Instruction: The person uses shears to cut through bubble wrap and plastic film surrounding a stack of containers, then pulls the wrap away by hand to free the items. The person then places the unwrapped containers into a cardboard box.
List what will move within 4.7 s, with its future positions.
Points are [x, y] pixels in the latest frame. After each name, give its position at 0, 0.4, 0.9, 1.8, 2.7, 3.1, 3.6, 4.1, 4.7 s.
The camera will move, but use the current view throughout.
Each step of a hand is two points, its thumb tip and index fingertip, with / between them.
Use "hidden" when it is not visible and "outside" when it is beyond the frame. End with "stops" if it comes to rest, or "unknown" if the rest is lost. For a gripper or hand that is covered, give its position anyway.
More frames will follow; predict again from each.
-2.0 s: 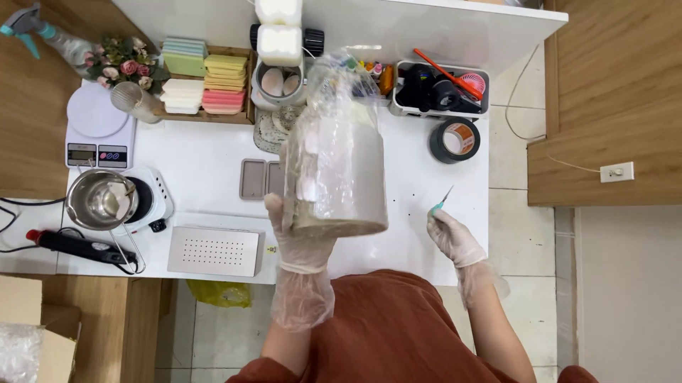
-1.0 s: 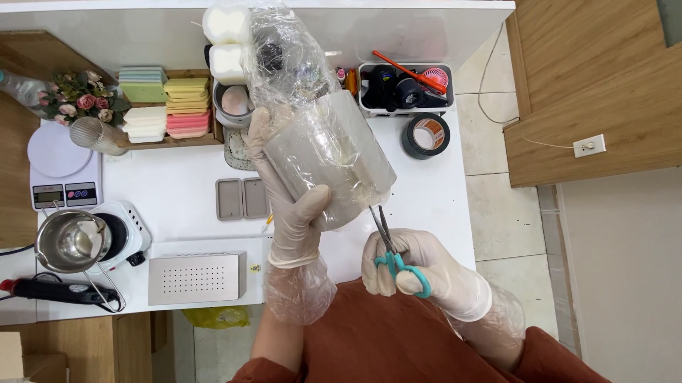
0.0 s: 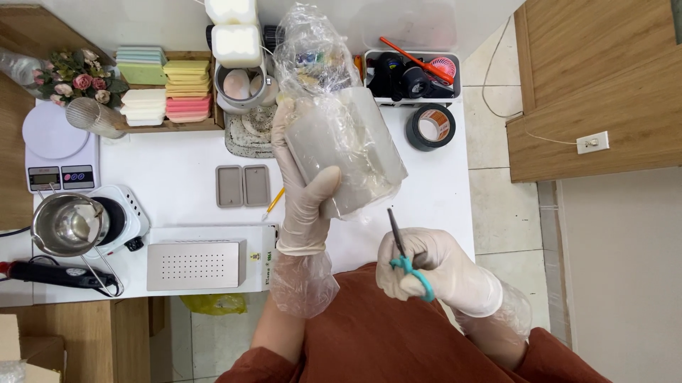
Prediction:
plastic-wrapped grey cylindrical container: [345, 152] [342, 153] [340, 194] [340, 203] [340, 204] [342, 203] [343, 208] stops
small teal-handled scissors: [404, 259] [397, 200] [387, 201] [377, 205] [383, 196] stops
left hand: [337, 175]/[284, 104] [323, 172]/[293, 117] [340, 191]/[314, 166] [337, 196]/[315, 182] [341, 201]/[314, 176] [348, 214]/[339, 187] [345, 207]/[340, 198] [343, 213]/[336, 212] [341, 213]/[338, 208]
right hand: [405, 281]/[404, 281] [392, 211]/[401, 210] [394, 218]/[395, 217] [374, 207]/[383, 210] [358, 209]/[359, 210] [351, 209]/[353, 211] [349, 200]/[355, 202] [349, 206]/[356, 206] [352, 202]/[355, 210]

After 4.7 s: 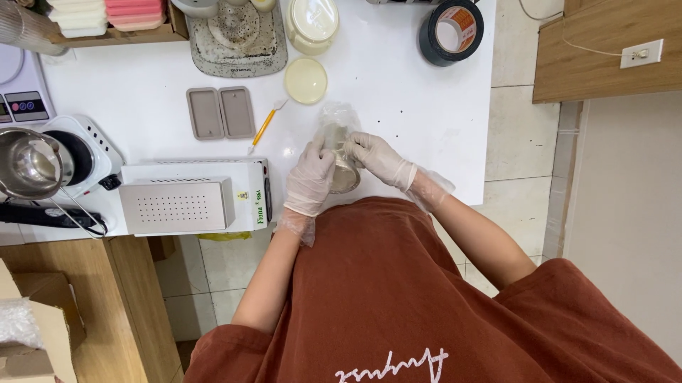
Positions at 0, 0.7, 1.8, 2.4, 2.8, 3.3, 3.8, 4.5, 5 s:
plastic-wrapped grey cylindrical container: [339, 161] [338, 162] [342, 148] [323, 143] [319, 146] [321, 159] [323, 140] [323, 139] [326, 135]
left hand: [333, 162]/[329, 157] [332, 156]/[327, 151] [354, 172]/[325, 121] [343, 164]/[292, 130] [349, 168]/[288, 127] [342, 179]/[294, 126] [325, 159]/[299, 132] [332, 148]/[298, 129] [332, 139]/[301, 125]
right hand: [346, 148]/[349, 158] [355, 140]/[356, 151] [357, 145]/[357, 154] [312, 148]/[335, 146] [305, 127]/[317, 131] [328, 154]/[343, 153] [340, 160]/[337, 155] [339, 159]/[343, 157] [342, 151]/[343, 148]

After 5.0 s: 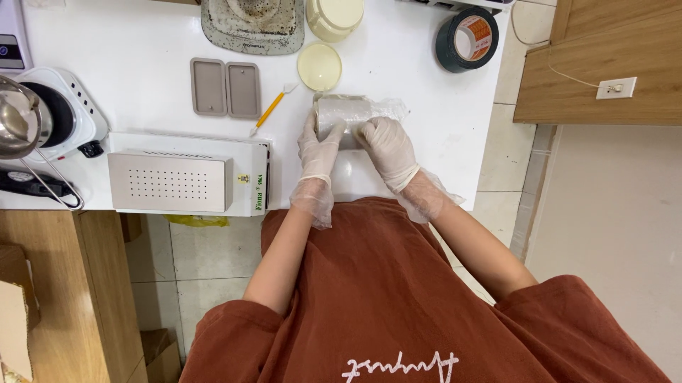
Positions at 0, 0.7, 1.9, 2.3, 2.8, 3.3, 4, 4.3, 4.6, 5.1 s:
plastic-wrapped grey cylindrical container: [343, 121] [336, 126] [341, 129] [343, 131] [346, 145] [346, 145] [346, 145] [341, 151] [335, 153] [334, 153]
left hand: [346, 127]/[313, 109] [343, 121]/[309, 115] [350, 127]/[307, 113] [363, 134]/[303, 110] [411, 160]/[371, 137] [414, 195]/[420, 179] [370, 158]/[348, 161] [330, 136]/[320, 134] [324, 155]/[324, 152] [325, 163]/[317, 166]
right hand: [358, 139]/[359, 136] [353, 133]/[354, 129] [375, 182]/[369, 150] [401, 136]/[386, 117] [458, 107]/[409, 78] [489, 94]/[450, 58] [419, 104]/[421, 86] [347, 134]/[343, 121] [338, 184]/[314, 127] [339, 189]/[308, 139]

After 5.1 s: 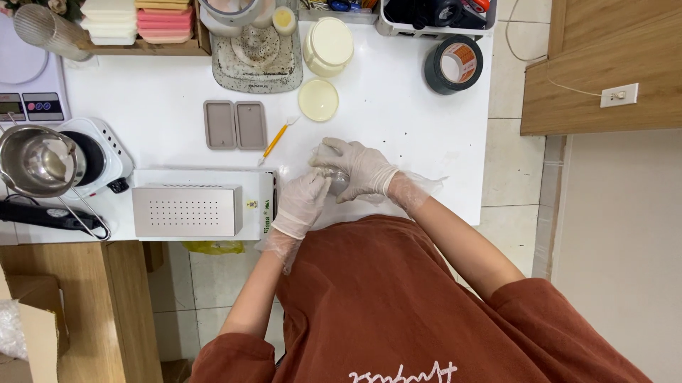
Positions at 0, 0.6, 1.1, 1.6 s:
plastic-wrapped grey cylindrical container: [337, 173] [339, 173] [340, 172] [362, 169]
small teal-handled scissors: [385, 181] [385, 181] [388, 172] [412, 182]
left hand: [329, 183]/[322, 187] [305, 156]/[324, 135] [309, 176]/[348, 153] [360, 191]/[330, 144]
right hand: [345, 207]/[312, 162] [371, 185]/[389, 148] [390, 184]/[397, 171] [416, 188]/[424, 186]

